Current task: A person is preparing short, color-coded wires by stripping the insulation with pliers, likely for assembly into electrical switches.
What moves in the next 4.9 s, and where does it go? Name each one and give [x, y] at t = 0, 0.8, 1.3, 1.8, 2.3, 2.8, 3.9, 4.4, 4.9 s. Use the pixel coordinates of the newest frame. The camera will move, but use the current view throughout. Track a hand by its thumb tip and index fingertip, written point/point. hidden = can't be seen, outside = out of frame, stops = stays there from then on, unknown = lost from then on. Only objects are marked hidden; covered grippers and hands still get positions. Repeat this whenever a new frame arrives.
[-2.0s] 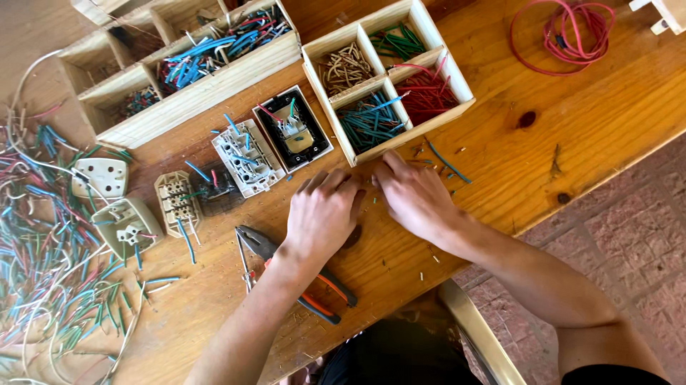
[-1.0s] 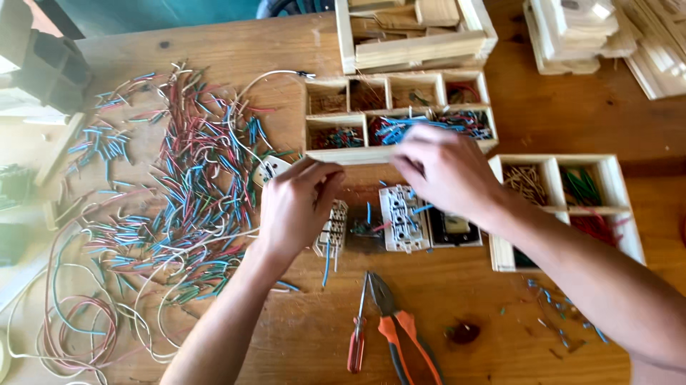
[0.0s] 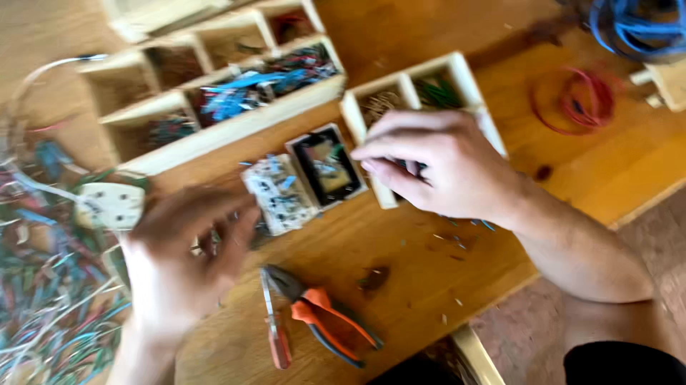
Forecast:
left hand: [252, 201]/[255, 201] [414, 241]/[411, 237] [434, 264]/[426, 256] [409, 261]/[415, 261] [300, 249]/[319, 252] [276, 273]/[309, 252] [378, 262]/[382, 260] [371, 245]/[369, 246] [327, 238]/[348, 232]
right hand: [365, 161]/[357, 155] [457, 215]/[452, 211] [437, 219]/[430, 221] [426, 260]/[414, 262] [440, 246]/[431, 242] [389, 254]/[383, 255] [395, 260]/[389, 261] [417, 257]/[414, 255] [371, 279]/[361, 279]

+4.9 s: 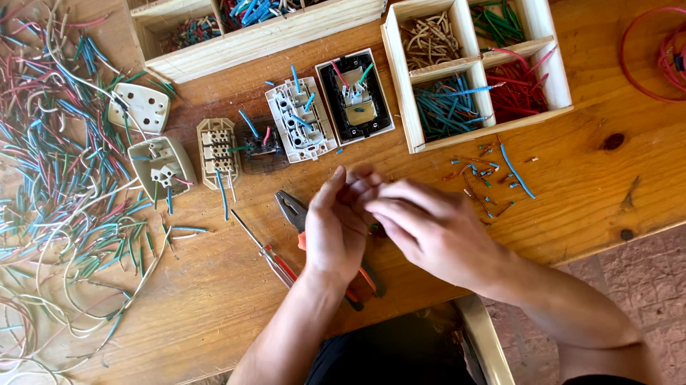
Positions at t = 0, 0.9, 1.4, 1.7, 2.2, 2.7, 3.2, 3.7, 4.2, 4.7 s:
bunch of green wire insulation scraps: hidden hidden [302, 216] [323, 231] [297, 234] [270, 245] hidden hidden hidden [349, 231]
left hand: [343, 170]/[366, 168] [317, 181]/[341, 162] [282, 190]/[307, 167] [297, 203]/[332, 180] [273, 209]/[303, 184] [240, 220]/[268, 195] [320, 211]/[348, 198] [391, 199]/[402, 200] [386, 194]/[396, 203] [337, 194]/[367, 187]
right hand: [379, 211]/[369, 210] [347, 207]/[326, 204] [376, 222]/[372, 218] [370, 239]/[357, 231] [345, 239]/[337, 236] [360, 281]/[352, 281] [359, 234]/[356, 227] [395, 200]/[391, 199] [397, 193]/[396, 193] [381, 190]/[377, 191]

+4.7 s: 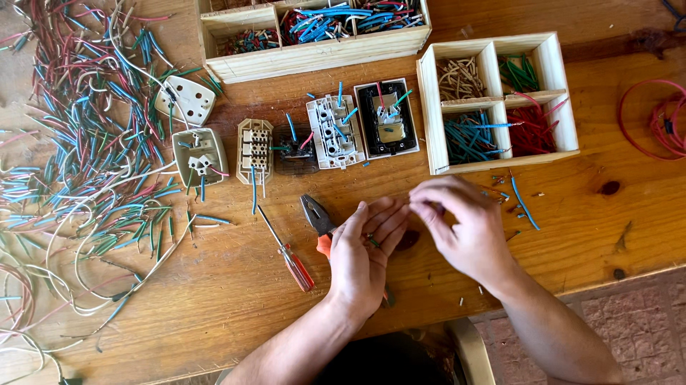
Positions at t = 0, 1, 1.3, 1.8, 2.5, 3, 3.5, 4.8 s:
bunch of green wire insulation scraps: [371, 240] [312, 228] [310, 223] [297, 221] [296, 216] [313, 231] [325, 233] [324, 229]
white switch module with blue wires: [336, 132] [336, 132] [336, 132] [339, 136] [344, 151] [340, 147] stops
left hand: [365, 203]/[392, 200] [292, 200]/[318, 189] [285, 196]/[307, 185] [272, 194]/[290, 195] [269, 194]/[294, 182] [293, 199]/[314, 193] [312, 200]/[335, 200] [324, 200]/[340, 197]
right hand: [412, 201]/[408, 202] [336, 204]/[333, 197] [319, 178]/[317, 175] [311, 109]/[327, 110] [313, 91]/[321, 102] [374, 130]/[375, 125] [411, 137]/[413, 150] [346, 215]/[348, 211]

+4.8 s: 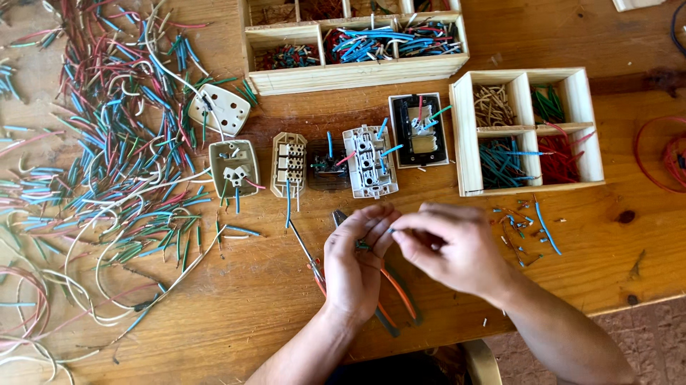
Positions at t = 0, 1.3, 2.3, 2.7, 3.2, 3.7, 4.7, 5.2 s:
bunch of green wire insulation scraps: [361, 246] [407, 251] [413, 256] [429, 253] [435, 256] [430, 255] [440, 261] [431, 257]
left hand: [362, 217]/[378, 214] [391, 217]/[421, 215] [397, 221]/[427, 223] [412, 219]/[444, 222] [425, 223]/[450, 220] [422, 223]/[446, 220] [428, 226]/[459, 229] [421, 225]/[448, 226]
right hand: [394, 235]/[394, 231] [465, 207]/[456, 197] [484, 225]/[479, 221] [486, 243]/[480, 230] [543, 225]/[533, 210] [504, 228]/[495, 226] [506, 234]/[503, 222] [518, 228]/[513, 225]

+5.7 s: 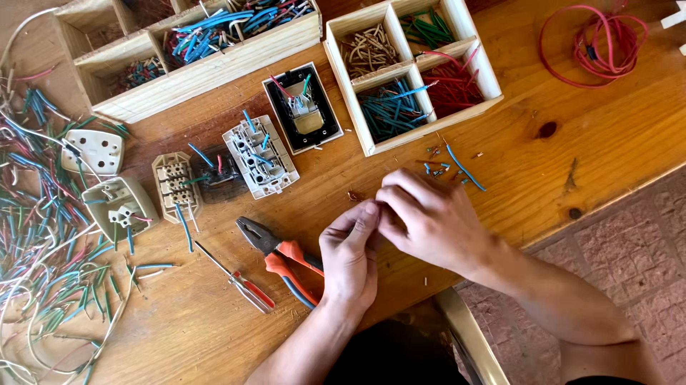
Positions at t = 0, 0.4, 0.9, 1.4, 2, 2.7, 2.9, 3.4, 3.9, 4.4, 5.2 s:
bunch of green wire insulation scraps: [346, 235] [345, 236] [345, 238] [345, 239] [358, 237] [354, 242] [353, 244] [330, 242] [353, 240] [358, 251] [375, 244]
short thin copper wire piece: hidden hidden hidden hidden hidden [365, 206] [358, 211] [319, 213] [341, 207] [362, 186] [362, 186]
left hand: [370, 204]/[376, 199] [351, 197]/[359, 198] [337, 198]/[359, 192] [327, 209]/[356, 202] [347, 206]/[371, 200] [360, 202]/[368, 201] [348, 204]/[358, 204] [316, 209]/[328, 203] [346, 201]/[356, 196] [341, 218]/[367, 211] [376, 211]/[395, 209]
right hand: [384, 200]/[382, 208] [386, 194]/[379, 201] [374, 180]/[371, 188] [408, 194]/[412, 186] [444, 210]/[445, 206] [388, 210]/[378, 206] [380, 212]/[372, 209] [388, 201]/[383, 200] [377, 198]/[363, 200] [376, 223]/[377, 214] [448, 184]/[447, 184]

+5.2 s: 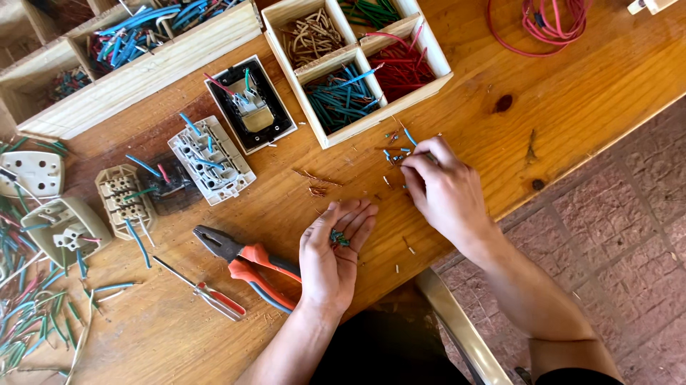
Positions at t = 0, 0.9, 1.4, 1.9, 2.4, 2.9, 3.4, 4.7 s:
bunch of green wire insulation scraps: [339, 238] hidden hidden [317, 231] [332, 232] hidden hidden hidden
short green wire piece with copper tip: hidden hidden hidden hidden hidden hidden [333, 212] [340, 232]
left hand: [336, 205]/[357, 200] [316, 203]/[322, 204] [312, 192]/[320, 191] [302, 200]/[322, 187] [319, 200]/[344, 191] [342, 198]/[351, 190] [328, 202]/[341, 201] [299, 199]/[318, 200]
right hand: [407, 169]/[406, 169] [325, 195]/[320, 200] [326, 188]/[322, 191] [319, 204]/[315, 205] [409, 155]/[406, 152] [362, 198]/[360, 203] [338, 208]/[332, 220] [341, 227]/[340, 235]

